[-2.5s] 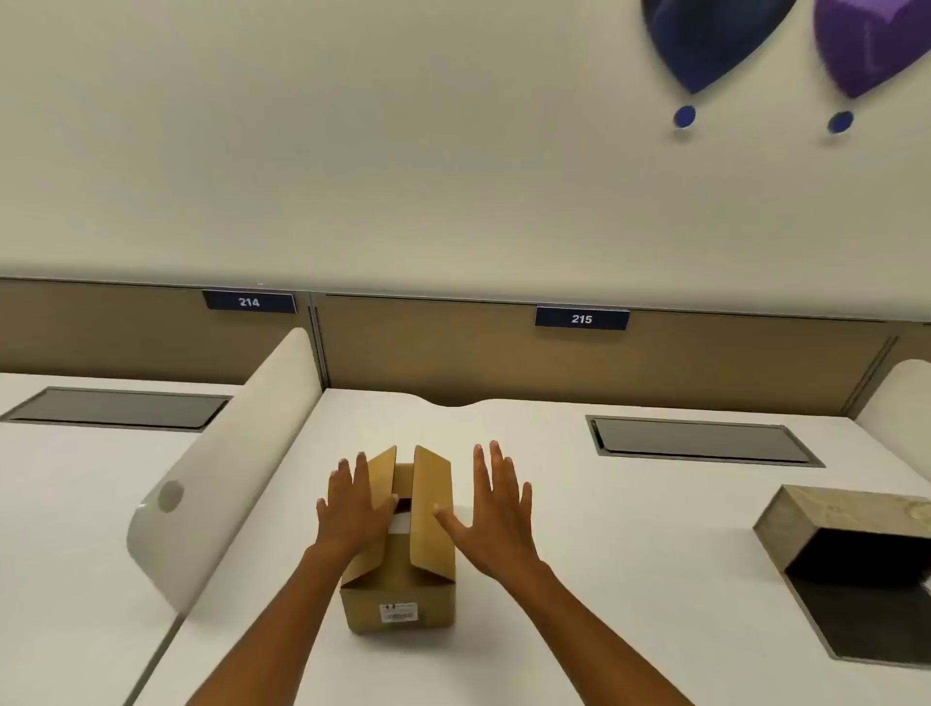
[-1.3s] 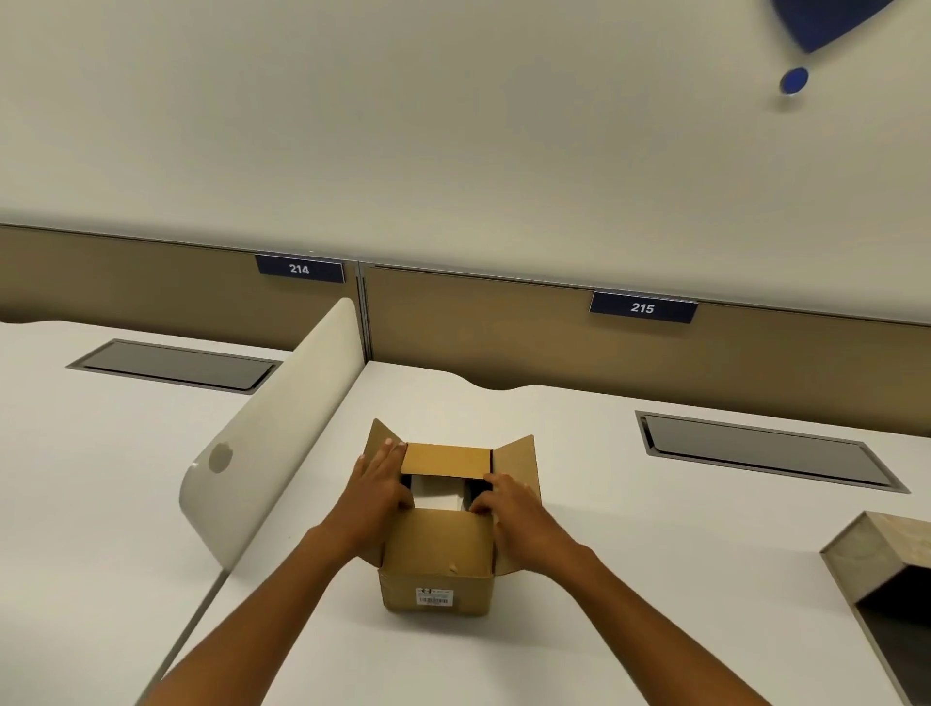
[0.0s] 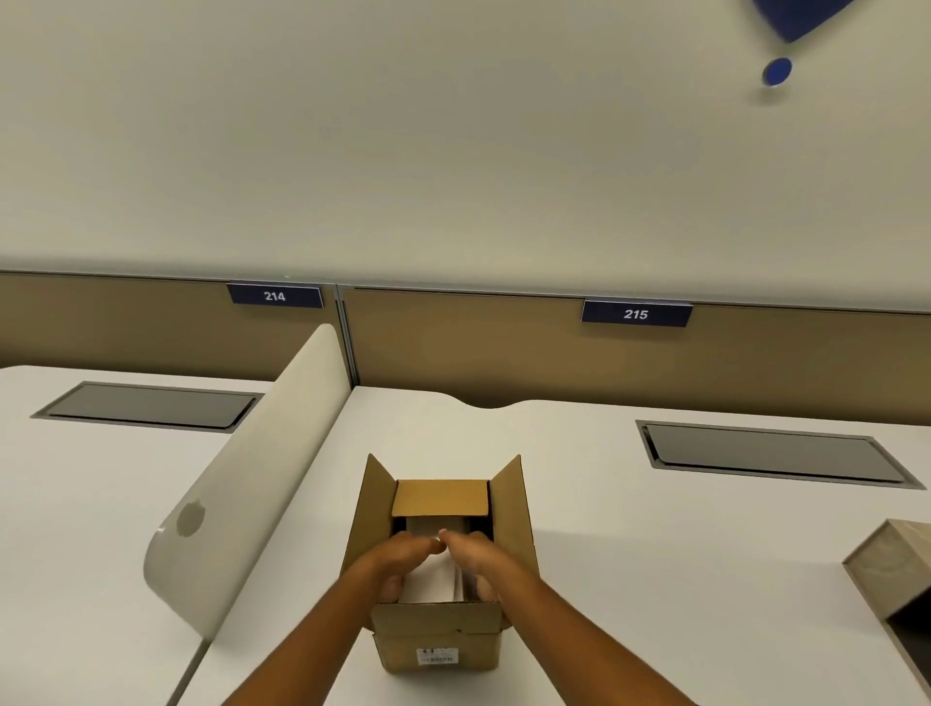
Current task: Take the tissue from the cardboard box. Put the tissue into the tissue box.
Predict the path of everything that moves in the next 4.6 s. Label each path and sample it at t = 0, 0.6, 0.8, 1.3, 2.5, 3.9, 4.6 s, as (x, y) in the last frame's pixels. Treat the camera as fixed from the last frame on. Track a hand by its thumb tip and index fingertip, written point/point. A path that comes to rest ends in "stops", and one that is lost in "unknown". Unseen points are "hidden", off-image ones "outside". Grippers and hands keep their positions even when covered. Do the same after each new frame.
stack of white tissues: (433, 568) (435, 568) (436, 565) (433, 552) (721, 533) (777, 663) outside
left hand: (445, 540)/(418, 539) (441, 568)/(450, 568) (441, 578)/(453, 570) (436, 559)/(455, 539) (658, 588)/(634, 530) outside/(682, 613) (930, 704)/(867, 645)
right hand: (441, 528)/(469, 538) (438, 546)/(442, 561) (427, 564)/(422, 569) (422, 545)/(426, 539) (742, 535)/(741, 486) outside/(799, 630) outside

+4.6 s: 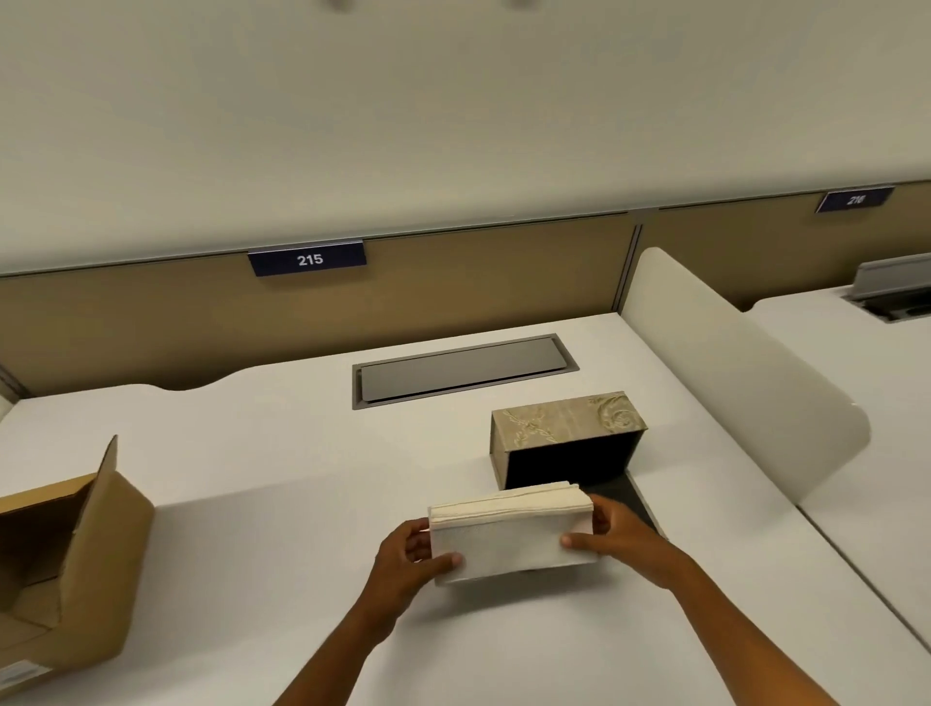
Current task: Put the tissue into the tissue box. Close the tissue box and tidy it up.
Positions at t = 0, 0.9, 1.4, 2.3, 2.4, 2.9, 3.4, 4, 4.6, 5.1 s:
stack of white tissues: (512, 533) (583, 484) (582, 483) (585, 488) (585, 488) (585, 488) (585, 488) (605, 522) hidden hidden
beige patterned tissue box: (566, 443) (566, 443) (566, 443) (559, 435) (559, 434) (567, 452) (575, 481) stops
left hand: (459, 564)/(442, 529) (535, 497)/(534, 514) (531, 490)/(518, 492) (504, 437)/(491, 444) (508, 436)/(500, 446) (519, 466)/(513, 470) (547, 534)/(523, 496) (571, 542)/(521, 470) (565, 524)/(507, 453) (564, 525)/(509, 456)
right hand: (563, 542)/(564, 501) (623, 472)/(623, 474) (621, 471)/(631, 471) (641, 405)/(640, 409) (634, 413)/(632, 412) (645, 439)/(646, 428) (661, 491)/(666, 478) (637, 532)/(663, 491) (632, 516)/(638, 430) (631, 513)/(638, 440)

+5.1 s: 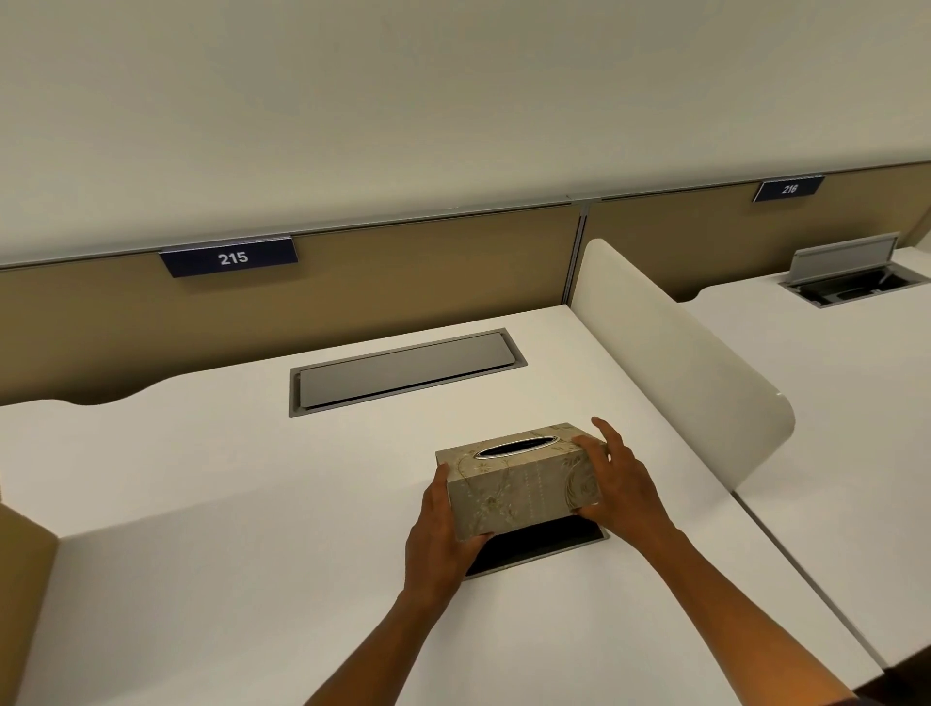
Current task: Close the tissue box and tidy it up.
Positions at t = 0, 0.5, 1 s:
left hand: (500, 532)/(444, 463) (496, 560)/(454, 487) (489, 553)/(451, 499)
right hand: (570, 513)/(577, 439) (564, 539)/(578, 464) (567, 530)/(586, 480)

